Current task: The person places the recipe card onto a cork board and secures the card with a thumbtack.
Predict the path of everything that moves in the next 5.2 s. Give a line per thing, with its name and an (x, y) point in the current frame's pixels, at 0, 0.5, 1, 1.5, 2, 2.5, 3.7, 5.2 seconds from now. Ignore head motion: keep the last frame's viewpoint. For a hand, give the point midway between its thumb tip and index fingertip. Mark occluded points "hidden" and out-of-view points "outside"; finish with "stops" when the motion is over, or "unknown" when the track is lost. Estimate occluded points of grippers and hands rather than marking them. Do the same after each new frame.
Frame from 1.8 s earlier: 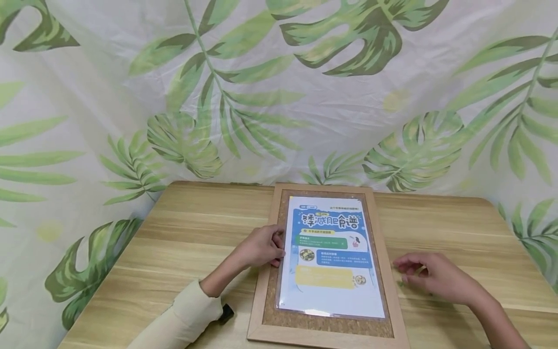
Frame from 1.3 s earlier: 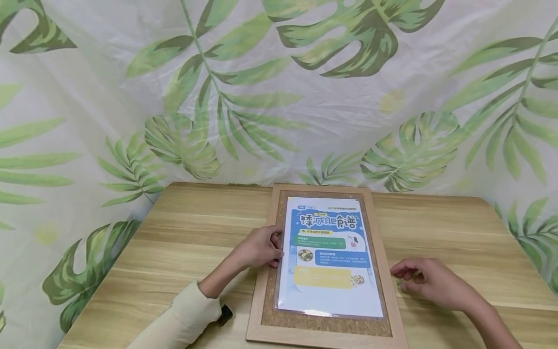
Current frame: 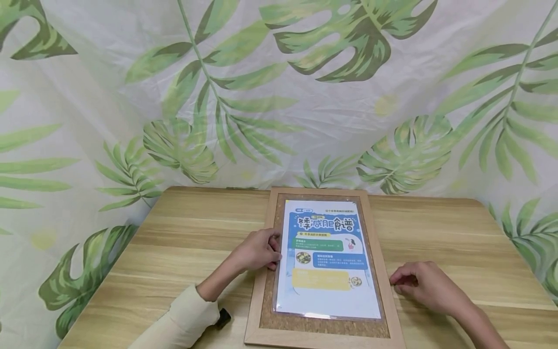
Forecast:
green thumbtack: hidden hidden hidden hidden (315, 286) (295, 295) (280, 309) hidden
right hand: (381, 286) (366, 275) (345, 270) (325, 271) (302, 281) (283, 291) (268, 303) (269, 301)

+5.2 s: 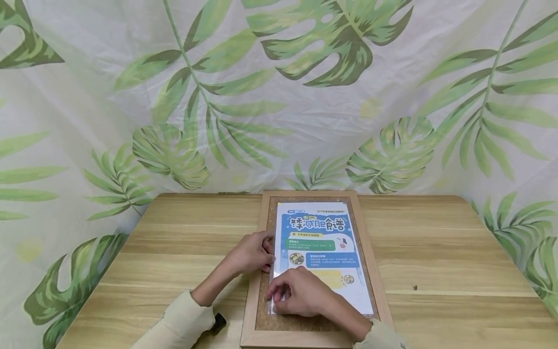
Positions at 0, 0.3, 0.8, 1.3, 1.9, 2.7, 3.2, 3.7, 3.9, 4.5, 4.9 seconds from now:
right hand: (264, 303) (265, 301) (263, 303) (268, 303) (291, 306) (321, 304) (345, 297) (367, 294) (378, 290) (397, 287) (400, 287)

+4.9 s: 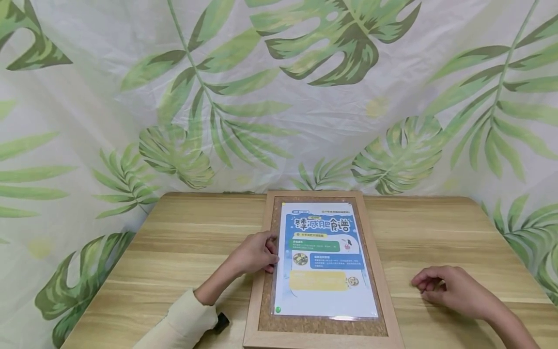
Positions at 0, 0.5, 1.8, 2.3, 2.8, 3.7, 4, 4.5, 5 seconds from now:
right hand: (406, 289) (402, 289) (354, 299) (353, 302) (354, 307) stops

